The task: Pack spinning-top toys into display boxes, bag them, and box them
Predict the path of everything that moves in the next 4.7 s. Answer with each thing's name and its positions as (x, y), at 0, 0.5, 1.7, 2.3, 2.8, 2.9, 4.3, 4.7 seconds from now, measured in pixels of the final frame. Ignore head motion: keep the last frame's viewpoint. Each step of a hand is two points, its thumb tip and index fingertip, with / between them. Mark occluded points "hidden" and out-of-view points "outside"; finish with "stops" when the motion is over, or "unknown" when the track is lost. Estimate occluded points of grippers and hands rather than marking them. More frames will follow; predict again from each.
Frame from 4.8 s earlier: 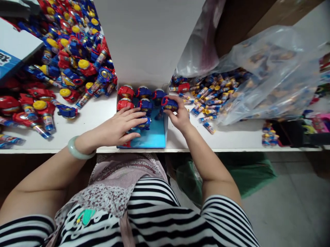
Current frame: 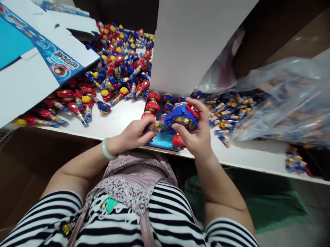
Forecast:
blue spinning-top toy: (179, 118) (168, 136) (166, 132) (166, 132) (166, 132) (166, 132) hidden hidden
blue display box of toys: (164, 121) (164, 121) (168, 113) (168, 117) (169, 111) (170, 111) (126, 107) (146, 112)
left hand: (155, 132)/(157, 126) (150, 135)/(152, 126) (152, 19)/(164, 61) (151, 111)/(150, 96) (146, 114)/(149, 103) (146, 115)/(149, 105) (81, 97)/(94, 100) (114, 120)/(117, 122)
right hand: (173, 126)/(189, 97) (168, 141)/(164, 129) (256, 42)/(207, 73) (193, 122)/(192, 106) (192, 126)/(190, 111) (191, 127)/(189, 112) (156, 114)/(155, 110) (188, 109)/(187, 107)

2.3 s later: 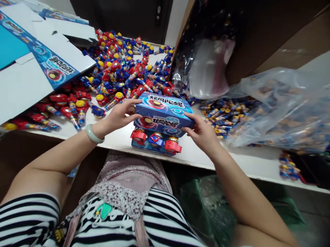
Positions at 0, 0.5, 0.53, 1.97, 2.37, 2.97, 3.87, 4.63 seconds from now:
blue display box of toys: (160, 122) (161, 116) (162, 116) (119, 112) (139, 116) (153, 125) stops
clear plastic bag: hidden hidden hidden hidden hidden (212, 60) (210, 64) (227, 35)
stack of clear plastic bags: (209, 69) (209, 69) (209, 69) (209, 69) (209, 69) (209, 69) (206, 82) (209, 103)
left hand: (142, 116)/(141, 101) (138, 119)/(141, 107) (138, 120)/(141, 110) (71, 102)/(85, 104) (105, 124)/(110, 127) (120, 133)/(125, 135) (140, 77)/(139, 78) (173, 18)/(176, 26)
right hand: (184, 127)/(183, 111) (184, 131)/(182, 116) (183, 132)/(181, 117) (150, 118)/(149, 114) (181, 114)/(181, 112) (178, 113)/(175, 118) (229, 38)/(221, 49) unknown

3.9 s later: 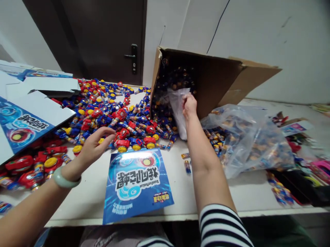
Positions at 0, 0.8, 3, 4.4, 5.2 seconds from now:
clear plastic bag: (178, 110) (182, 107) (140, 125) (138, 135) (134, 151)
stack of clear plastic bags: (180, 121) (186, 138) stops
left hand: (115, 134)/(116, 133) (139, 91)/(143, 95) (116, 161)/(115, 164) (109, 180)/(109, 170) (103, 192)/(105, 195)

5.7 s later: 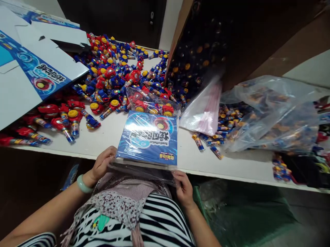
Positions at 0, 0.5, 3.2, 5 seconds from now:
clear plastic bag: (148, 137) (147, 140) (148, 158) (151, 137)
left hand: (112, 157)/(113, 163) (115, 155)/(117, 158) (91, 173)/(92, 167) (121, 149)/(120, 147)
right hand: (176, 176)/(171, 176) (173, 163)/(169, 163) unknown

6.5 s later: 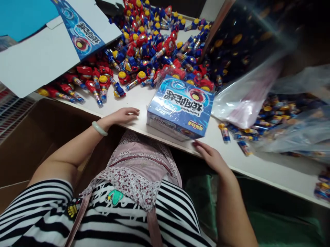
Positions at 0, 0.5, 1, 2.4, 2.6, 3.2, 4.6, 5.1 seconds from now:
blue display box of toys: (181, 106) (184, 108) (65, 86) hidden (86, 160) (96, 157) (96, 157) hidden
clear plastic bag: (181, 104) (185, 104) (62, 68) hidden (87, 159) (96, 157) (96, 157) hidden
blue and white display box blank: (54, 33) (54, 33) (54, 33) (54, 33) (54, 33) (19, 16) outside hidden
left hand: (139, 116)/(141, 116) (178, 85)/(174, 84) (4, 50)/(25, 55) unknown
right hand: (197, 144)/(193, 141) (204, 107)/(210, 98) (119, 121)/(113, 83) (104, 116)/(86, 110) (104, 117)/(85, 111) (97, 67)/(95, 61) unknown

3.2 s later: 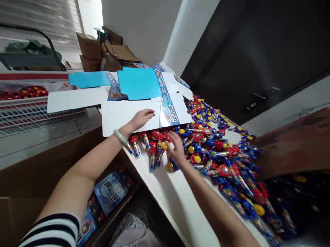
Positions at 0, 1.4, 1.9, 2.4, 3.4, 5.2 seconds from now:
blue and white display box blank: (144, 99) outside hidden outside outside (255, 225)

